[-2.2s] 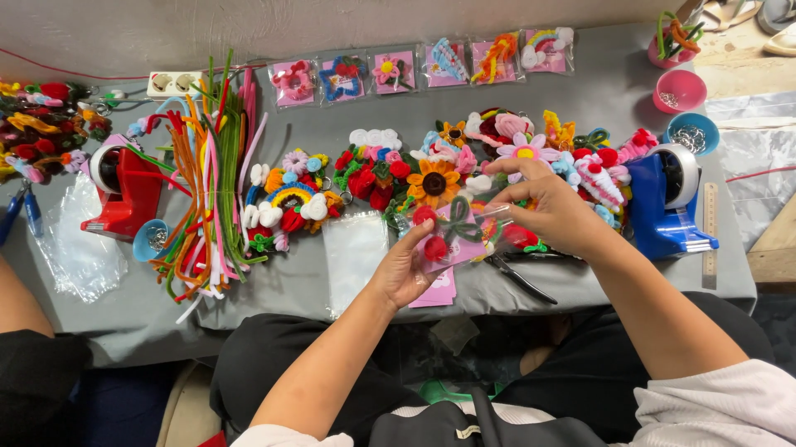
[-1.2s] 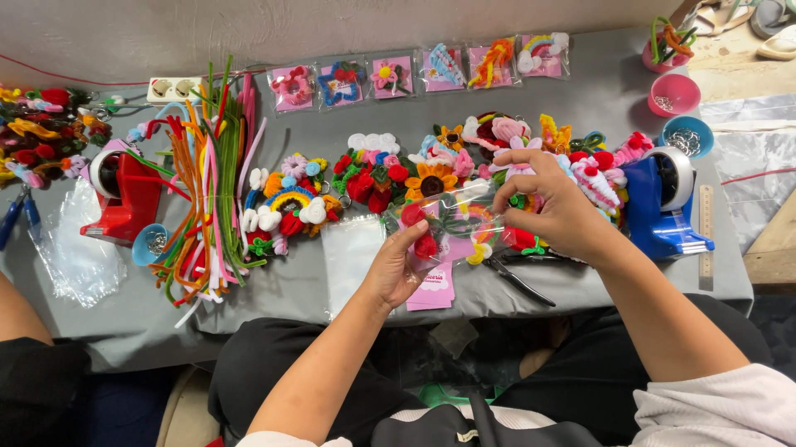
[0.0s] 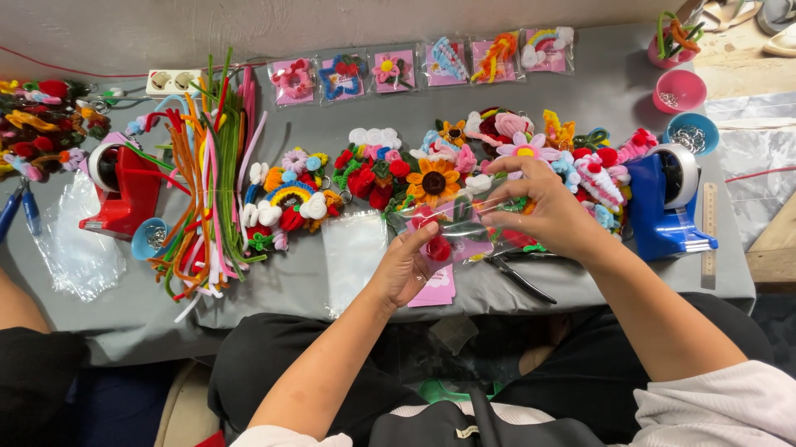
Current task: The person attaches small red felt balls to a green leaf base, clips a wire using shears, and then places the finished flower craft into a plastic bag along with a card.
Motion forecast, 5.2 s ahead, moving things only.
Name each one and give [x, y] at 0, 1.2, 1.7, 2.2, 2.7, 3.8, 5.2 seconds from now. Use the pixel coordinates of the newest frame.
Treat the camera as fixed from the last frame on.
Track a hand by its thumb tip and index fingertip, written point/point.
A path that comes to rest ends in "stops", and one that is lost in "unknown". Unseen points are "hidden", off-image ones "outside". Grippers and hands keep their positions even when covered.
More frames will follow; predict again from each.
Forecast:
bagged red cherry craft with pink card: [450, 232] [441, 224] [434, 232] [438, 223] [436, 229] [437, 229] [435, 241]
left hand: [434, 226]/[438, 224] [418, 208]/[416, 189] [411, 203]/[416, 195] [415, 216]/[417, 203] [411, 206]/[413, 206] [412, 204]/[423, 209] [401, 226]/[413, 226]
right hand: [480, 222]/[480, 209] [489, 193]/[487, 193] [478, 199]/[486, 193] [477, 211]/[472, 197] [477, 209]/[469, 204] [469, 214]/[467, 211] [462, 221]/[457, 218]

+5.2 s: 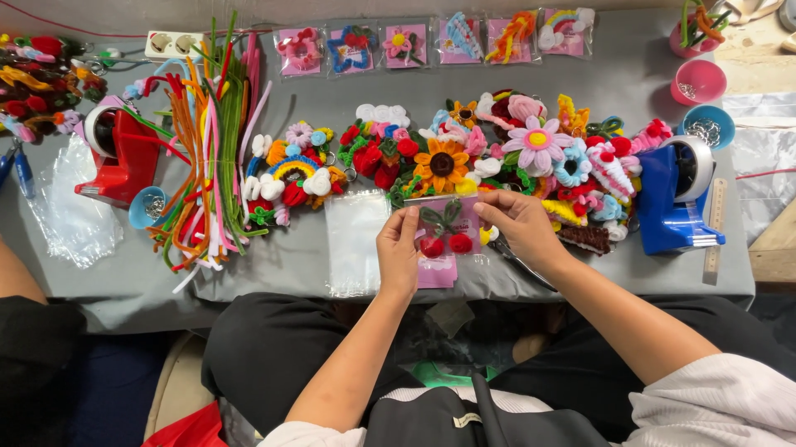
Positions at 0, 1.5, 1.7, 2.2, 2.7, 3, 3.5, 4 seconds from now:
right hand: [475, 208]/[470, 205] [490, 204]/[490, 214] [509, 200]/[507, 213] [746, 226]/[744, 224] [730, 239]/[725, 239] [731, 257]/[726, 258] [731, 258]/[722, 260] [692, 271]/[696, 272]

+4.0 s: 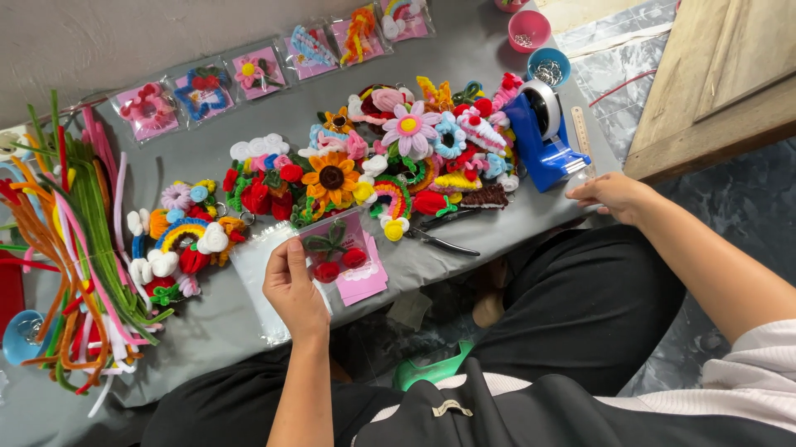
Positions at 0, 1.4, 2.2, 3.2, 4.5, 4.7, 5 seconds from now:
bagged red cherry craft with pink card: [335, 247] [311, 280] [307, 287] [311, 288] [329, 231] [327, 233] [334, 236]
left hand: [291, 243]/[304, 239] [275, 237]/[290, 238] [303, 248]/[316, 245] [301, 240]/[318, 245] [333, 249]/[312, 228] [331, 249]/[314, 231] [337, 251]/[320, 233]
right hand: [572, 194]/[577, 193] [419, 198]/[420, 204] [319, 270]/[327, 275] [320, 277]/[340, 275] [341, 238]/[334, 208] [339, 239]/[334, 211] [347, 211]/[348, 209]

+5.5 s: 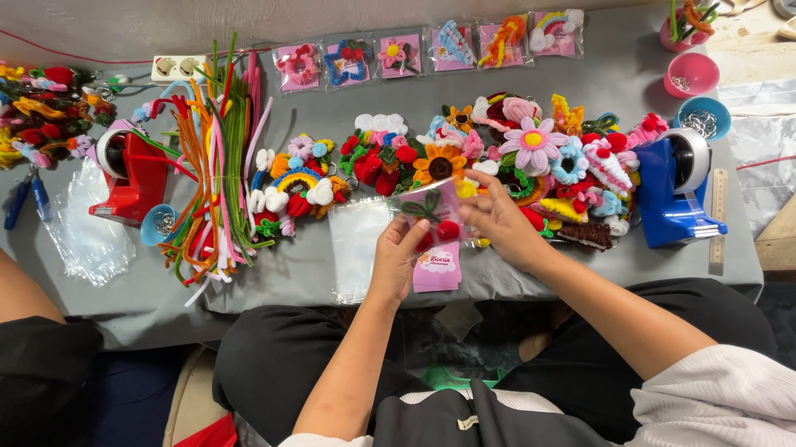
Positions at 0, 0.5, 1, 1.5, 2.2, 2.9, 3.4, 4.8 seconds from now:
bagged red cherry craft with pink card: [432, 216] [430, 218] [431, 218] [431, 218] [650, 32] [590, 49] [577, 62] hidden
left hand: [427, 226]/[422, 212] [425, 222]/[421, 210] [427, 221]/[422, 211] [427, 221]/[422, 211] [409, 238]/[410, 214] [359, 296]/[367, 273] [363, 288]/[368, 267] [333, 256]/[321, 250]
right hand: [460, 210]/[465, 173] [455, 241]/[447, 195] [457, 242]/[449, 198] [456, 242]/[448, 198] [667, 46]/[680, 14] [569, 70]/[590, 38] [570, 64]/[586, 29] [440, 266]/[459, 247]

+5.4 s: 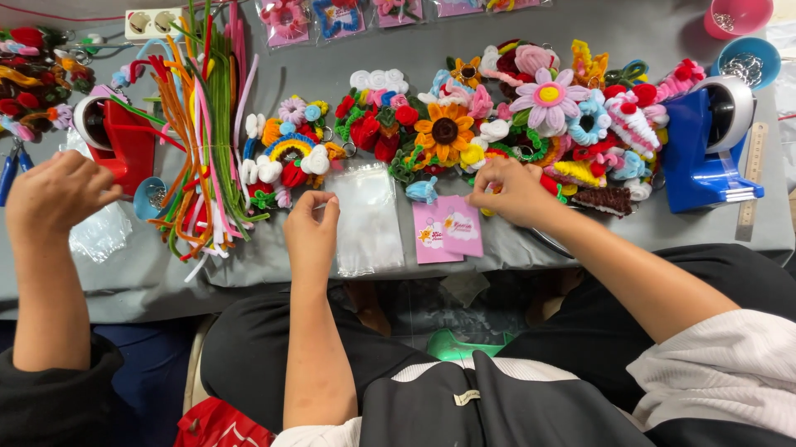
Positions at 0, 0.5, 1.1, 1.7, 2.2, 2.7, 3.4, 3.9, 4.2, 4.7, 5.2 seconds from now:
pink logo card: [456, 226] [524, 69] [481, 107] [468, 155] [457, 201] [467, 228] [453, 253] [327, 190] [314, 179] [310, 172] [359, 189]
clear plastic bag: [366, 221] [423, 202] [442, 195] [444, 210] [453, 219] [467, 229] [457, 257] [334, 189] [318, 177] [316, 171] [366, 177]
pink and blue flower craft: [388, 99] [388, 99] [388, 99] [388, 99] [388, 99] [388, 99] [388, 99] [388, 99] [388, 99] [364, 78] [428, 40]
left hand: [332, 203]/[335, 203] [400, 206]/[415, 206] [430, 200]/[429, 196] [430, 199]/[431, 197] [431, 200]/[437, 201] [448, 223]/[450, 214] [452, 230]/[455, 220] [322, 182]/[317, 166] [313, 181]/[308, 166] [316, 180]/[311, 166] [361, 180]/[362, 168]
right hand: [469, 201]/[479, 203] [564, 86]/[563, 72] [518, 116]/[519, 103] [502, 141]/[494, 131] [482, 191]/[472, 175] [486, 202]/[474, 191] [485, 222]/[463, 215] [463, 98]/[459, 93] [400, 88]/[403, 90] [391, 106]/[397, 101] [458, 82]/[449, 70]

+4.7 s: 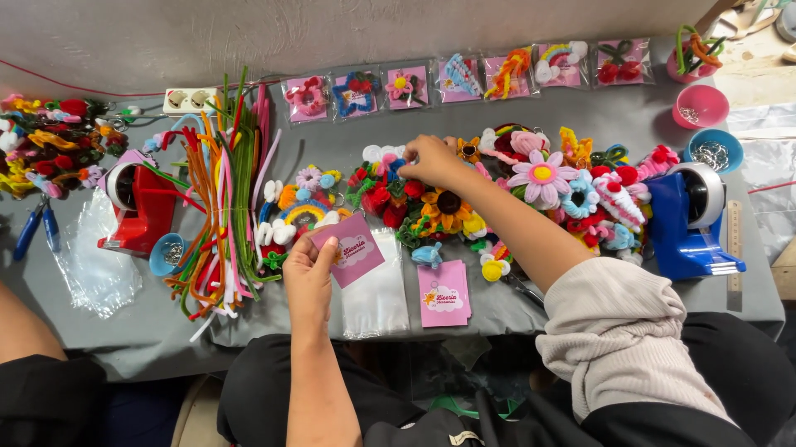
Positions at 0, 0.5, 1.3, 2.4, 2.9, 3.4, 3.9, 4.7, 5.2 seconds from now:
pink logo card: [348, 250] [392, 256] [455, 290] [457, 306] [457, 297] [456, 292] [417, 261] [432, 274] [434, 276]
clear plastic bag: [348, 245] [391, 243] [457, 279] [464, 302] [464, 295] [461, 290] [414, 239] [430, 254] [432, 255]
pink and blue flower craft: [396, 168] [462, 155] [511, 218] [484, 283] [478, 283] [485, 290] [435, 250] [445, 262] [448, 264]
left hand: [334, 242]/[330, 228] [377, 243]/[378, 231] [452, 277]/[457, 269] [449, 277]/[460, 277] [444, 265]/[458, 270] [439, 260]/[454, 270] [384, 235]/[398, 235] [406, 248]/[420, 244] [407, 248]/[421, 248]
right hand: [403, 172]/[408, 167] [467, 158]/[458, 147] [516, 209]/[511, 196] [485, 271]/[480, 266] [492, 241]/[487, 250] [482, 266]/[485, 277] [524, 186]/[512, 187] [644, 151]/[629, 135] [629, 161]/[628, 141]

